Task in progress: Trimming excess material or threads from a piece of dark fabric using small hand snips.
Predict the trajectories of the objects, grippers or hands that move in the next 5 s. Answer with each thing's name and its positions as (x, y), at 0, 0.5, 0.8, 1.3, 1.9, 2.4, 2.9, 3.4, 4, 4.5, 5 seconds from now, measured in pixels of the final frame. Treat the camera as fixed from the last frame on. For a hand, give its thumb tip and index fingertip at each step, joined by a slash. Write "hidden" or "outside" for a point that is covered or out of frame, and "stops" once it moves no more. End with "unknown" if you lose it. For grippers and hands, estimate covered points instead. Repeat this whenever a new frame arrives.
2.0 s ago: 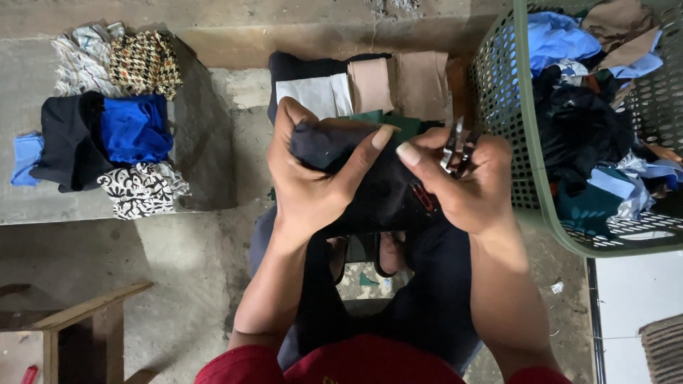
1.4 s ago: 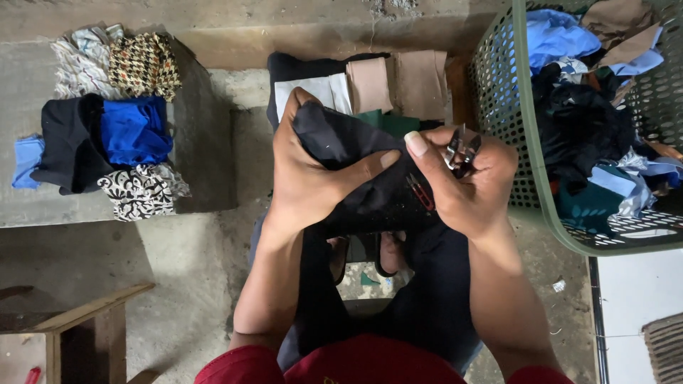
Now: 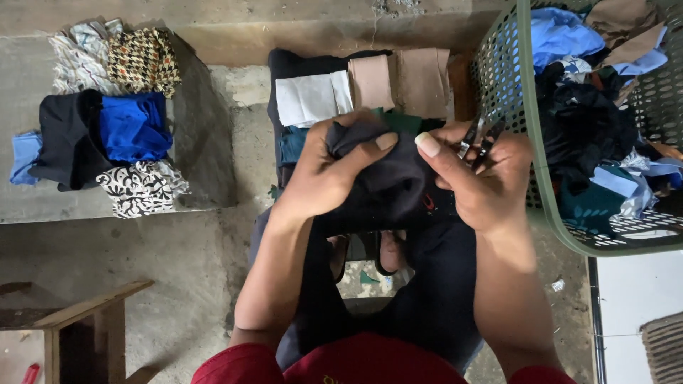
dark fabric piece: (384, 171) (368, 144) (358, 143) (355, 155) (360, 157) (365, 158) (363, 159) (366, 161) stops
small metal thread snips: (477, 144) (477, 141) (473, 154) (465, 176) (469, 179) (473, 181) (471, 182) stops
left hand: (391, 136)/(377, 155) (396, 142)/(374, 145) (395, 149)/(383, 143) (403, 161)/(352, 161) (412, 170)/(375, 166) (416, 172)/(354, 166) (415, 174)/(354, 165) (417, 174)/(353, 166) (419, 182)/(354, 167) stops
right hand: (426, 141)/(426, 143) (427, 132)/(422, 143) (480, 121)/(468, 165) (424, 153)/(423, 176) (429, 154)/(467, 196) (430, 153)/(465, 198) (428, 157)/(431, 185) (427, 152)/(458, 196) (427, 158)/(423, 186) (427, 154)/(435, 190) (427, 157)/(414, 181)

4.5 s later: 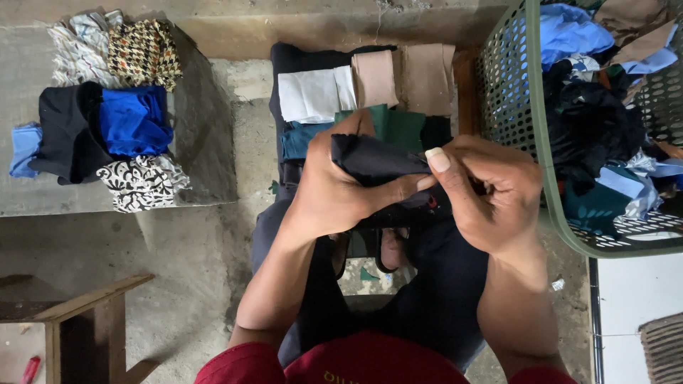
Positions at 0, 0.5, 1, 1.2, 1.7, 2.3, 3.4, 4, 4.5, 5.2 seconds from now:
dark fabric piece: (376, 162) (376, 163) (377, 164) (377, 163) (378, 166) (382, 168) (383, 172) (380, 171) (376, 169) (379, 180)
small metal thread snips: (477, 186) (476, 186) (474, 187) (474, 188) (473, 189) (472, 189) (470, 190) (453, 174) (458, 182) (476, 176)
left hand: (429, 181)/(366, 166) (426, 184)/(363, 166) (428, 186)/(365, 168) (426, 185)/(366, 167) (427, 189)/(365, 170) (430, 189)/(371, 167) (431, 194)/(374, 171) (429, 198)/(364, 172) (413, 182)/(357, 169) (379, 151)/(333, 144)
right hand: (435, 154)/(442, 191) (435, 157)/(421, 181) (433, 155)/(429, 188) (434, 157)/(423, 185) (432, 159)/(423, 188) (433, 157)/(425, 188) (431, 158)/(430, 194) (478, 160)/(428, 162) (408, 180)/(415, 169) (430, 162)/(437, 165)

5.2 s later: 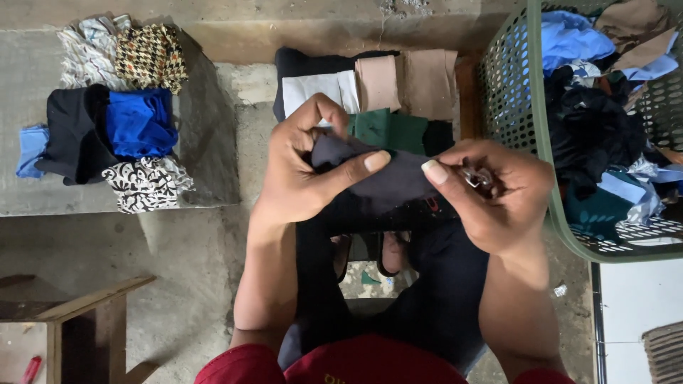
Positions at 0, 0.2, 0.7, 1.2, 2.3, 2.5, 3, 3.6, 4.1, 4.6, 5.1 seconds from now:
dark fabric piece: (382, 181) (389, 181) (390, 179) (381, 192) (360, 176) (358, 175) (359, 173) (360, 173) (362, 176) stops
small metal thread snips: (478, 178) (492, 169) (496, 162) (475, 166) (470, 197) stops
left hand: (382, 153)/(338, 146) (376, 155)/(370, 157) (377, 154)/(327, 162) (395, 165)/(322, 175) (408, 187)/(330, 187) (407, 182)/(319, 176) (407, 178)/(321, 174) (410, 179)/(322, 175) (412, 184)/(329, 182) (414, 187)/(330, 180) (417, 191)/(339, 183)
right hand: (432, 164)/(440, 168) (451, 158)/(456, 167) (454, 152)/(461, 154) (438, 156)/(444, 162) (430, 179)/(451, 215) (430, 174)/(452, 215) (428, 170)/(459, 212) (425, 171)/(468, 216) (425, 174)/(457, 216) (423, 176)/(436, 208) (419, 176)/(456, 216)

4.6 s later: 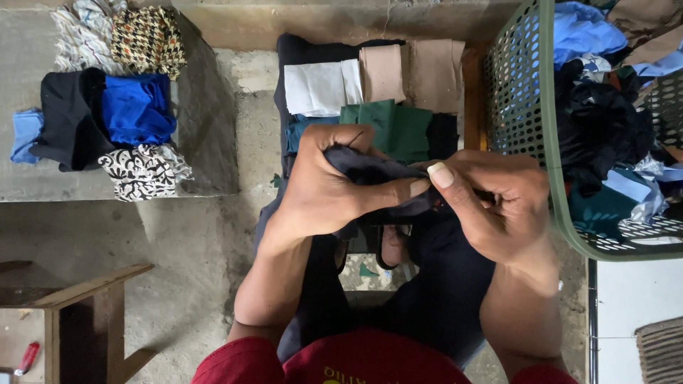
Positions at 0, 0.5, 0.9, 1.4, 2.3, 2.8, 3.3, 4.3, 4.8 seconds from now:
dark fabric piece: (371, 170) (373, 172) (376, 173) (378, 173) (380, 175) (382, 177) (383, 178) (391, 189) (408, 174)
small metal thread snips: (483, 196) (482, 197) (479, 198) (480, 199) (476, 200) (476, 200) (478, 201) (498, 175) (516, 152)
left hand: (425, 183)/(338, 174) (427, 186)/(346, 176) (426, 186)/(352, 181) (430, 187)/(350, 177) (431, 192)/(351, 175) (432, 193)/(353, 178) (433, 195)/(358, 180) (398, 172)/(337, 159) (391, 133)/(336, 137)
right hand: (434, 171)/(445, 205) (430, 170)/(466, 213) (431, 176)/(441, 208) (431, 174)/(430, 198) (424, 174)/(446, 209) (426, 176)/(419, 187) (424, 174)/(422, 189) (446, 166)/(448, 171) (477, 147)/(482, 163)

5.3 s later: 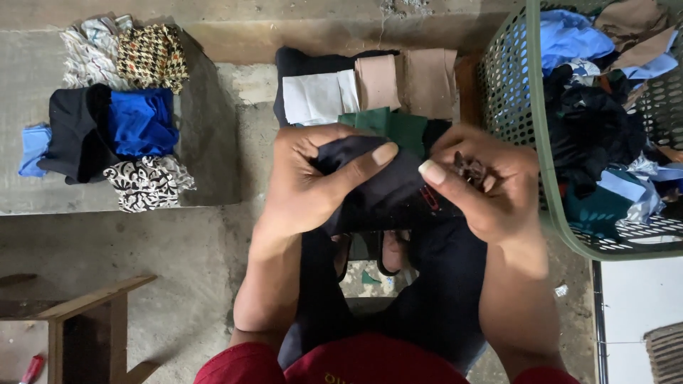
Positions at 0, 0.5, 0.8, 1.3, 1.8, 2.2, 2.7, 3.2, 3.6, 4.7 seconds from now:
dark fabric piece: (379, 187) (386, 173) (386, 167) (416, 157) (420, 158) (442, 153) (425, 146) (409, 169) (390, 158) (375, 170)
small metal thread snips: (468, 171) (484, 160) (492, 158) (501, 134) (504, 128) (525, 122) (510, 126) (488, 140) (471, 149) (463, 154)
left hand: (391, 152)/(385, 162) (371, 143)/(370, 138) (358, 122)/(353, 137) (372, 95)/(402, 126) (395, 144)/(377, 152) (403, 140)/(439, 131) (393, 149)/(420, 124) (415, 145)/(394, 169) (378, 131)/(376, 130) (372, 133)/(368, 134)
right hand: (426, 167)/(439, 180) (446, 151)/(448, 166) (452, 148)/(453, 157) (466, 128)/(470, 146) (468, 119)/(476, 146) (490, 104)/(491, 129) (472, 109)/(468, 127) (452, 120)/(453, 149) (434, 131)/(454, 168) (421, 141)/(423, 154)

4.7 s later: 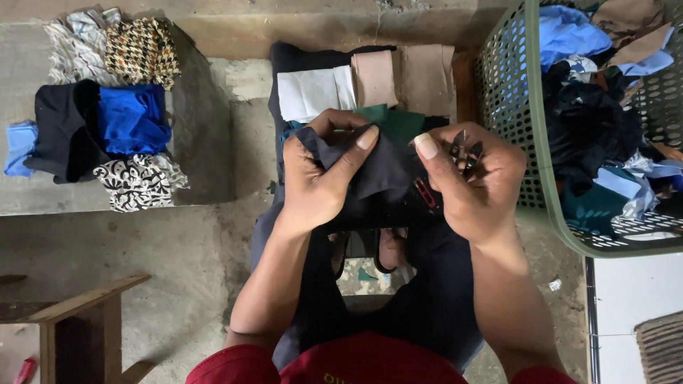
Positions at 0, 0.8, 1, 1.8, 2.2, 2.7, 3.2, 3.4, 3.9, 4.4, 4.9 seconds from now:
dark fabric piece: (376, 171) (367, 175) (371, 188) (374, 175) (377, 180) (377, 187) (373, 192) (373, 194) (374, 179) (361, 168) (366, 147)
small metal thread snips: (465, 155) (496, 144) (496, 144) (508, 133) (511, 129) (509, 133) (536, 118) (589, 108) (494, 126) (459, 154) (472, 159)
left hand: (372, 133)/(368, 134) (398, 176)/(363, 193) (389, 173)/(358, 191) (403, 186)/(398, 182) (406, 193)/(387, 197) (405, 205)/(375, 210) (396, 209)/(355, 215) (398, 216)/(386, 216) (389, 154)/(356, 175) (349, 125)/(340, 135) (392, 153)/(355, 166)
right hand: (422, 141)/(425, 155) (457, 120)/(451, 139) (458, 121)/(454, 140) (463, 130)/(457, 136) (462, 124)/(461, 136) (454, 127)/(456, 133) (482, 111)/(487, 123) (529, 94)/(529, 100) (439, 140)/(435, 97) (401, 175)/(416, 164) (406, 157)/(415, 153)

